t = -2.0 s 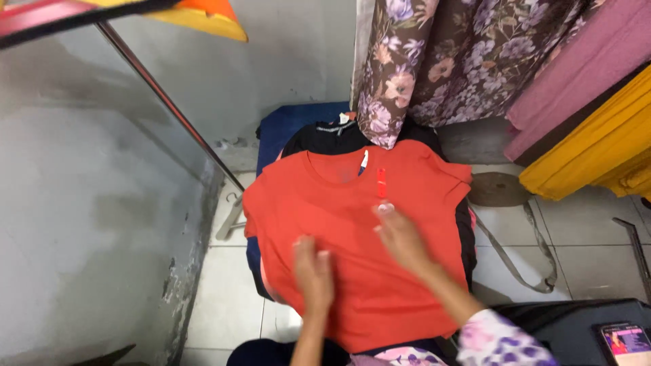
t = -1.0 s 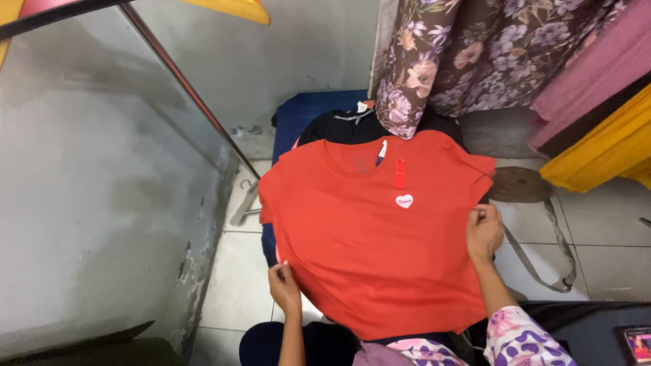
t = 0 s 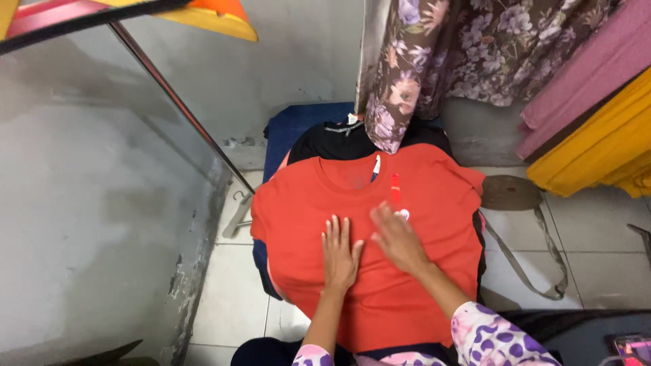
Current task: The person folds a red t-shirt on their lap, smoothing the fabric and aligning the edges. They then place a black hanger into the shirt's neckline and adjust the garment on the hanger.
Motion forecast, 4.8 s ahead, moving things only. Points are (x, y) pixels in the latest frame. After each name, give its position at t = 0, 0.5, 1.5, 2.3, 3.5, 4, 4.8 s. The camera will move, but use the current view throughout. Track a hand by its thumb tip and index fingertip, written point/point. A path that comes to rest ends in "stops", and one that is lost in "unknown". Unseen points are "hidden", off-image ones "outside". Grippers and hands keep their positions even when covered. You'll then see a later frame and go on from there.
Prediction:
left hand: (362, 241)/(347, 220) (296, 235)/(275, 222) (314, 241)/(292, 226) (311, 244)/(289, 229) (312, 246)/(291, 231) (274, 249)/(271, 256) (287, 201)/(266, 196)
right hand: (375, 233)/(374, 211) (370, 218)/(373, 194) (297, 194)/(297, 176) (413, 205)/(412, 177) (431, 215)/(440, 190) (468, 219)/(473, 217) (450, 171)/(470, 168)

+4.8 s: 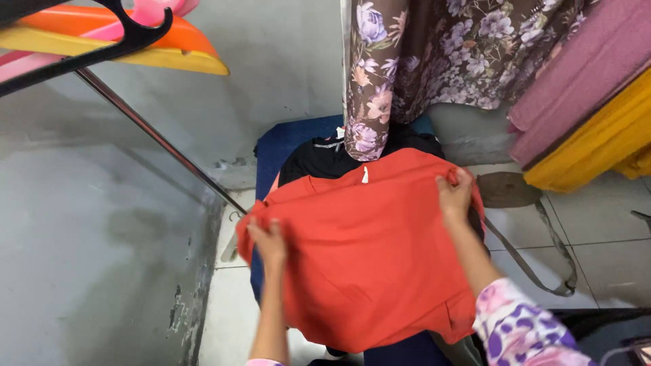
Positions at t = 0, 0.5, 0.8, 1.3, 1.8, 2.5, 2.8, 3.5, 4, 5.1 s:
left hand: (275, 221)/(253, 219) (308, 255)/(288, 239) (276, 268)/(258, 265) (275, 272)/(270, 274) (270, 286)/(266, 295) (342, 265)/(323, 243) (292, 268)/(269, 256) (277, 250)/(271, 254) (273, 304)/(266, 311) (344, 251)/(322, 234)
right hand: (436, 175)/(457, 170) (417, 219)/(425, 194) (451, 219)/(463, 206) (459, 221)/(463, 221) (469, 233)/(478, 235) (362, 271)/(356, 245) (424, 218)/(434, 194) (449, 203)/(446, 188) (472, 260)/(474, 260) (381, 215)/(384, 191)

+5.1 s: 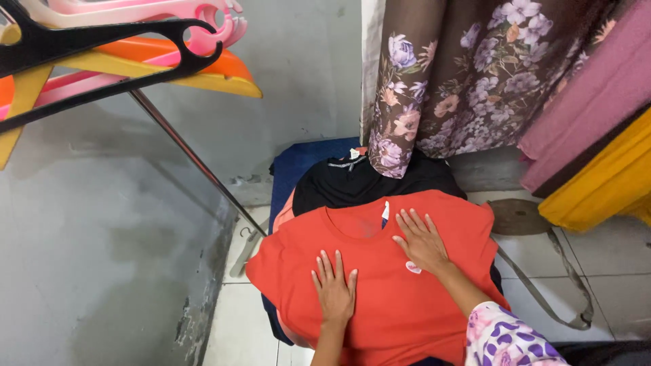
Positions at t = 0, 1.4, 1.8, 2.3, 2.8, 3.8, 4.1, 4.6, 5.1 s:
left hand: (357, 272)/(336, 253) (310, 241)/(289, 232) (295, 251)/(275, 245) (308, 268)/(294, 253) (307, 267)/(294, 253) (304, 269)/(291, 255) (303, 268)/(290, 254) (304, 269)/(288, 255) (371, 269)/(357, 248)
right hand: (396, 239)/(400, 214) (398, 227)/(405, 201) (399, 250)/(402, 223) (314, 269)/(305, 250) (319, 281)/(314, 257) (405, 217)/(416, 195) (391, 276)/(402, 249) (389, 276)/(396, 248) (388, 272)/(386, 248)

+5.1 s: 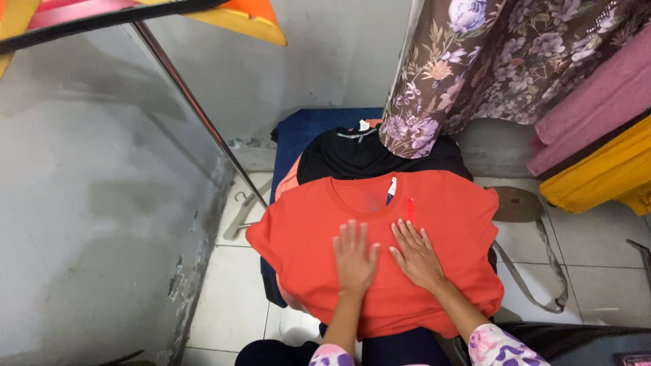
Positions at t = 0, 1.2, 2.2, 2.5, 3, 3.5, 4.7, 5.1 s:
left hand: (378, 245)/(365, 224) (327, 247)/(305, 233) (330, 250)/(308, 235) (331, 250)/(310, 234) (329, 249)/(308, 234) (326, 250)/(307, 235) (325, 247)/(306, 230) (403, 265)/(390, 239)
right hand: (393, 249)/(393, 226) (388, 223)/(398, 199) (328, 243)/(325, 215) (318, 214)/(317, 191) (350, 282)/(347, 252) (410, 204)/(416, 179) (405, 250)/(412, 228) (400, 273)/(402, 245)

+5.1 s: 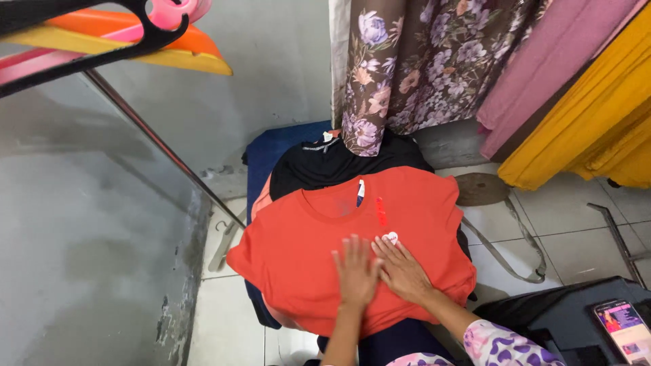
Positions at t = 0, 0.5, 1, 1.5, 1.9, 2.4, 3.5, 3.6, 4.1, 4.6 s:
left hand: (380, 261)/(364, 239) (308, 278)/(285, 263) (343, 265)/(316, 251) (313, 264)/(289, 249) (273, 240)/(254, 238) (331, 220)/(316, 205) stops
right hand: (378, 270)/(376, 243) (403, 244)/(412, 218) (364, 269)/(364, 239) (367, 226)/(376, 203) (371, 234)/(377, 209) (366, 225)/(372, 212) (347, 220)/(356, 213) (350, 216)/(355, 202) (328, 223)/(324, 200) (377, 201)/(379, 178)

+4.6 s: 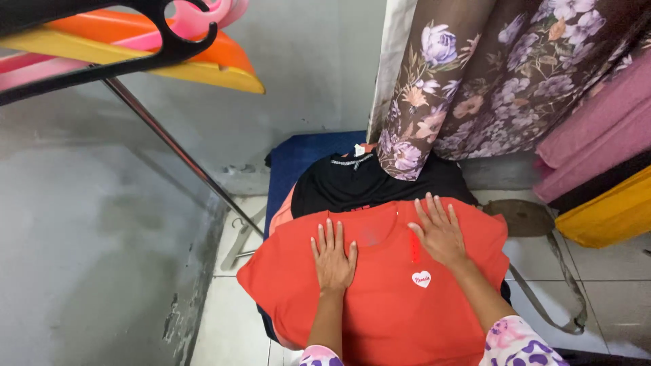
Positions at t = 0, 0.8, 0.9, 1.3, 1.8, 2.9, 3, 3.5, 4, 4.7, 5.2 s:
left hand: (355, 244)/(342, 224) (369, 258)/(356, 236) (353, 268)/(336, 245) (300, 277)/(283, 265) (282, 314)/(280, 316) (264, 292)/(272, 285) (268, 285)/(273, 278) (253, 247)/(251, 246) (363, 266)/(356, 245) (388, 268)/(379, 247) (285, 302)/(265, 297)
right hand: (411, 226)/(417, 201) (417, 230)/(415, 207) (416, 229)/(414, 208) (413, 233)/(415, 209) (416, 274)/(416, 249) (483, 267)/(487, 271) (476, 269)/(482, 277) (482, 207)/(485, 205) (369, 269)/(364, 244) (385, 269)/(381, 243) (421, 262)/(426, 238)

